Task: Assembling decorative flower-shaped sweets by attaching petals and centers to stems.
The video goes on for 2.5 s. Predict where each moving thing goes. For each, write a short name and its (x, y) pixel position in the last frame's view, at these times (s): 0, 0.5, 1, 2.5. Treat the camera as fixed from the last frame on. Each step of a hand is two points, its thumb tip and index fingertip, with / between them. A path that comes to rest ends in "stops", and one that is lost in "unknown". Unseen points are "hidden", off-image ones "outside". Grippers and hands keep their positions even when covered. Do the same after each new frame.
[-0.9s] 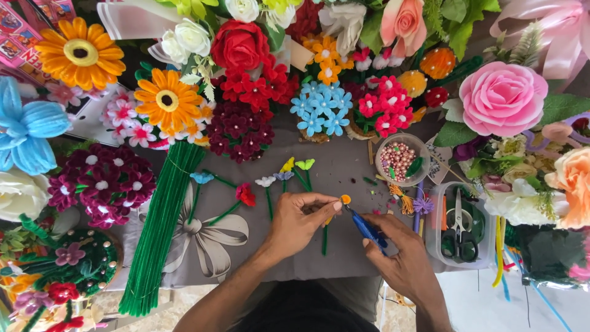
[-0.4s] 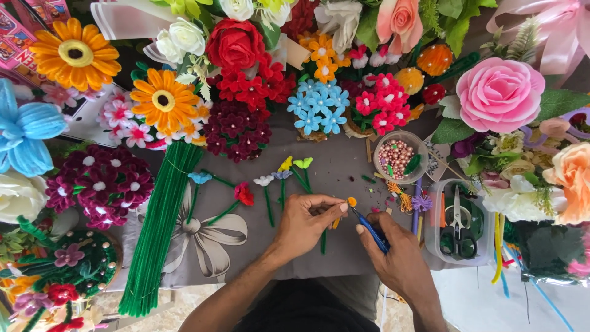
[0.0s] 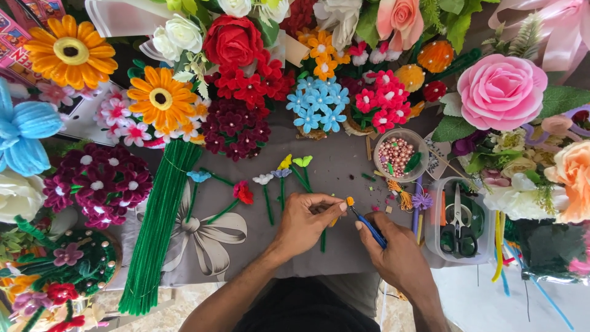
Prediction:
blue-handled pliers: (368, 227) (364, 220) (357, 210) (380, 209)
small orange pipe-cleaner piece: (349, 201) (345, 200) (340, 192) hidden
left hand: (346, 205)/(348, 203) (332, 204)/(333, 203) (318, 211)/(317, 206) (323, 206)/(329, 217)
right hand: (359, 227)/(370, 236) (354, 227)/(370, 211) (348, 218)/(369, 193) (327, 219)/(327, 208)

